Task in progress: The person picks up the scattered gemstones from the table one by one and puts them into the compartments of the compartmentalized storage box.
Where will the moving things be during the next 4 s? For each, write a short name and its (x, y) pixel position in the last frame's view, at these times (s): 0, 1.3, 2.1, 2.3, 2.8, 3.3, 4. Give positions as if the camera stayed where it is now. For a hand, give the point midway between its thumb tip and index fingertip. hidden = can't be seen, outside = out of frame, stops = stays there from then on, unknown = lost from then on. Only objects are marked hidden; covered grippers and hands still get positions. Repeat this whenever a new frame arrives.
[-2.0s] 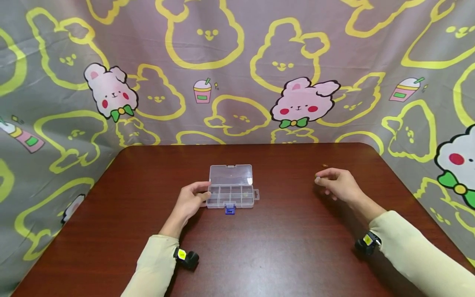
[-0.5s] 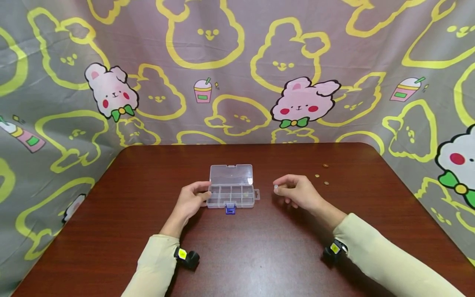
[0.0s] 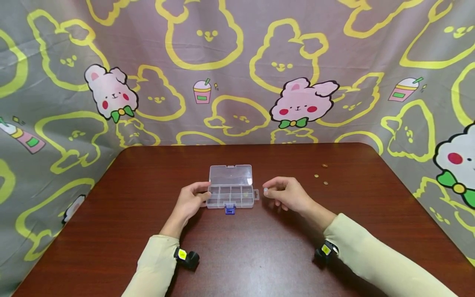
white translucent gemstone: (266, 191) (238, 194) (224, 196) (221, 197) (216, 199) (215, 198) (212, 200)
right hand: (263, 192) (235, 196) (222, 198) (219, 199) (214, 201) stops

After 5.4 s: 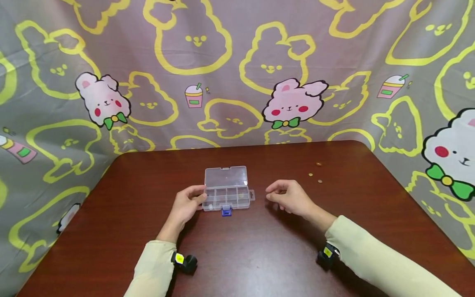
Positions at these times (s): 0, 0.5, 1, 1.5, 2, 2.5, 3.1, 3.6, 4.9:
right hand: (267, 196) (293, 189) (319, 178) (326, 176) (323, 177) (321, 178) (320, 180) stops

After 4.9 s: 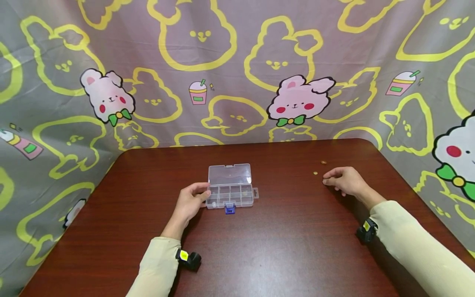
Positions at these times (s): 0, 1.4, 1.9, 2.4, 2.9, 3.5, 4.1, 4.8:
small pale gemstone: hidden (325, 180) (327, 179) (325, 177) (324, 178) (319, 179) (310, 182) (298, 186)
right hand: (324, 181) (325, 182) (327, 180) (326, 179) (326, 180) (320, 181) (311, 184) (298, 188)

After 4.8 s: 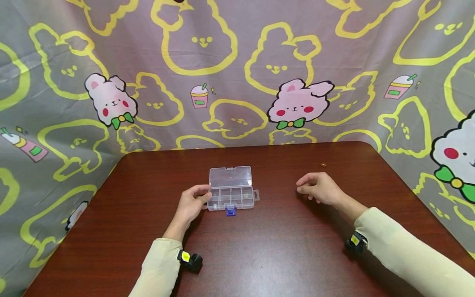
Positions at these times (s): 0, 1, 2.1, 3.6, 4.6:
small pale gemstone: (298, 188) (278, 196) (261, 194) (238, 195) (226, 196)
right hand: (298, 189) (279, 197) (261, 197) (237, 197) (224, 198)

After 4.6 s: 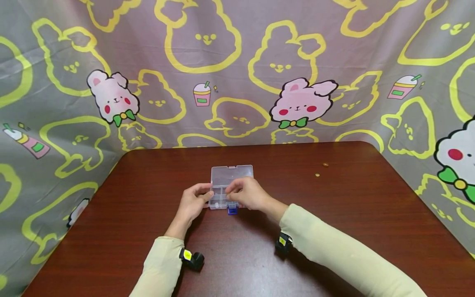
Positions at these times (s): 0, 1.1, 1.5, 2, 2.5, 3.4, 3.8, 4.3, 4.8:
right hand: (226, 197) (227, 198) (237, 195) (259, 194) (282, 192) (309, 187) (315, 183) (320, 179) (319, 176)

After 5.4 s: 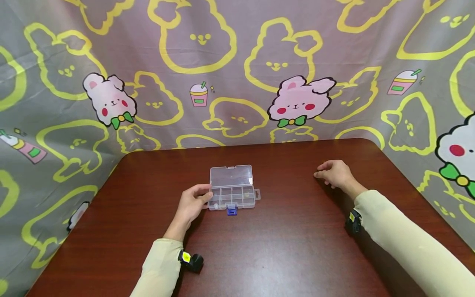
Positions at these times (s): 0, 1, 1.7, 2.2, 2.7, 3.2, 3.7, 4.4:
right hand: (317, 173) (317, 174) (317, 175) (317, 175) (318, 175) (319, 175) (317, 175) (308, 178)

